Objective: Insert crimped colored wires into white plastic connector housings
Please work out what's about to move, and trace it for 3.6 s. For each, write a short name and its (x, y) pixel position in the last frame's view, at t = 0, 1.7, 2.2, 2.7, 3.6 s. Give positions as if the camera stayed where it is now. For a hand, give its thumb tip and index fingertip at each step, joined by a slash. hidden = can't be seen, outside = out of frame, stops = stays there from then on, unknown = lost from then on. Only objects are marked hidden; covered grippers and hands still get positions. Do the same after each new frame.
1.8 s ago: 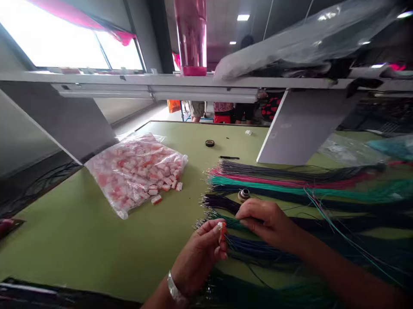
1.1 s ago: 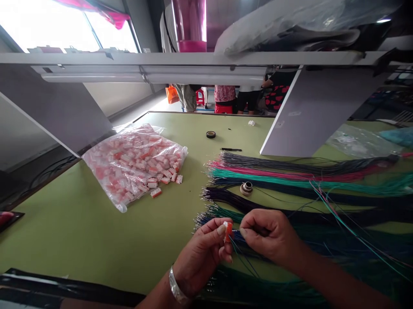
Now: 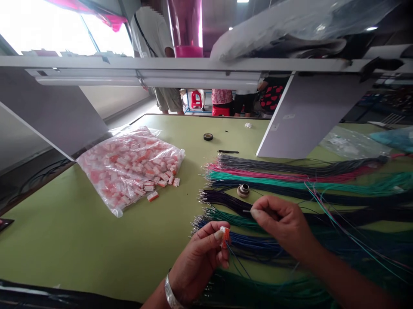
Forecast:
white and orange connector housing: (225, 236) hidden hidden hidden (244, 218)
gray crimped wire: (249, 211) hidden hidden hidden (292, 266)

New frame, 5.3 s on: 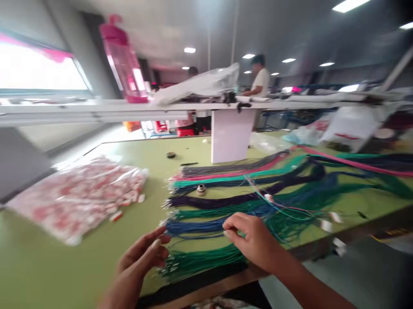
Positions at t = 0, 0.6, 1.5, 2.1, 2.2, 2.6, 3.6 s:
white and orange connector housing: hidden (113, 270) (133, 242) (167, 253) (171, 252) (178, 261) (180, 263)
green crimped wire: hidden hidden (177, 267) (186, 253) (188, 252) (188, 261) (189, 265)
right hand: (228, 233)/(225, 237) (202, 254)/(204, 261) (182, 266)/(183, 271) (191, 251)/(193, 256) (192, 252)/(195, 258) (192, 260)/(196, 268) (192, 264)/(197, 275)

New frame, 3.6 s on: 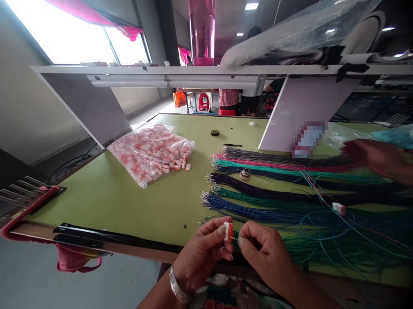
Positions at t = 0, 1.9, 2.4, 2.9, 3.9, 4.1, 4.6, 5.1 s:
white and orange connector housing: (228, 232) hidden (223, 237) (219, 232) (224, 233) (226, 235) (228, 236) (228, 238)
blue crimped wire: hidden hidden hidden (233, 209) (231, 228) (238, 234) (236, 241) (236, 242)

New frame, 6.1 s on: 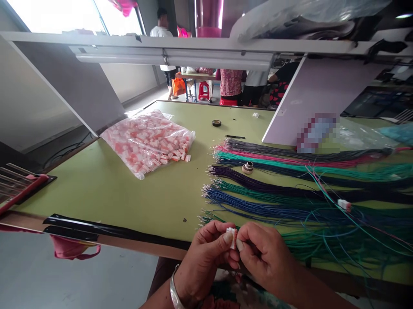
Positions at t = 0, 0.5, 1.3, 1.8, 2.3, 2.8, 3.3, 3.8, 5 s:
white and orange connector housing: (232, 238) (222, 226) (223, 224) (225, 223) (230, 224) (234, 226) (237, 227) (238, 229) (229, 218)
dark green crimped wire: hidden (243, 194) (246, 190) (245, 194) (243, 227) (244, 229) (244, 231) (243, 233) hidden
left hand: (234, 234)/(233, 232) (222, 221)/(226, 218) (223, 219)/(226, 216) (226, 219)/(228, 215) (230, 221)/(232, 215) (234, 223)/(236, 217) (239, 225)/(238, 219) (241, 225)/(240, 221) (232, 214)/(232, 210)
right hand: (240, 241)/(244, 255) (245, 194)/(244, 195) (249, 188)/(250, 193) (251, 194)/(247, 194) (247, 222)/(249, 231) (252, 228)/(252, 236) (252, 230)/(254, 240) (249, 232)/(251, 242) (241, 178)/(242, 181)

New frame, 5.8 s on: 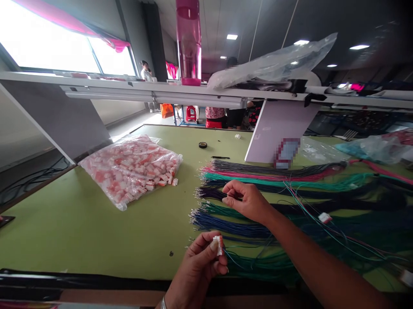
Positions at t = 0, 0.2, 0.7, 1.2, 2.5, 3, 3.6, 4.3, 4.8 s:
white and orange connector housing: (219, 245) (219, 245) (223, 246) (224, 249) (227, 253) (225, 253) (224, 244) (217, 210) (219, 212)
black crimped wire: (223, 197) (220, 217) (234, 244) (236, 248) (236, 253) (233, 255) (232, 243) hidden hidden
left hand: (220, 241)/(221, 237) (220, 240)/(221, 236) (223, 242)/(225, 237) (224, 246)/(226, 240) (229, 248)/(229, 245) (227, 249)/(227, 246) (225, 238)/(227, 236) (219, 206)/(220, 206) (220, 210)/(221, 207)
right hand: (225, 199)/(225, 196) (225, 215)/(221, 217) (239, 241)/(242, 250) (241, 240)/(246, 255) (237, 248)/(242, 260) (236, 255)/(240, 267) (234, 242)/(239, 253) (242, 184)/(244, 184) (242, 184)/(239, 183)

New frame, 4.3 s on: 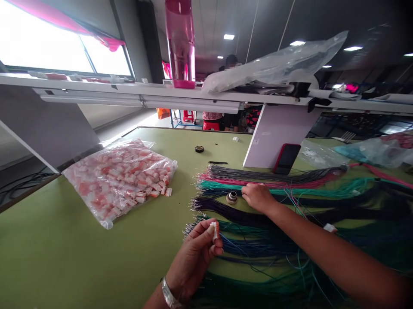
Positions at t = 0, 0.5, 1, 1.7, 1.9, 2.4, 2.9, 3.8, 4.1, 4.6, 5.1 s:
white and orange connector housing: (214, 230) (216, 232) (221, 240) (222, 241) (223, 243) (224, 244) (226, 247) (227, 246) (222, 226) (215, 217) (215, 218)
dark blue crimped wire: (242, 192) (237, 194) (232, 227) (231, 237) (232, 238) (234, 240) (234, 244) (233, 242) hidden hidden hidden
left hand: (216, 226)/(218, 224) (217, 230)/(219, 225) (220, 236)/(223, 230) (221, 238)/(224, 232) (223, 239)/(225, 233) (224, 240)/(226, 234) (228, 242)/(228, 240) (229, 242)/(230, 241) (223, 222)/(225, 220) (217, 213)/(218, 211) (217, 215)/(217, 212)
right hand: (241, 193)/(244, 193) (242, 198)/(239, 197) (236, 225)/(235, 232) (236, 237)/(237, 244) (237, 239)/(238, 246) (238, 242)/(241, 250) (235, 244)/(241, 254) (234, 242)/(239, 252) (234, 216)/(234, 220) (231, 182)/(231, 179) (234, 181)/(234, 182)

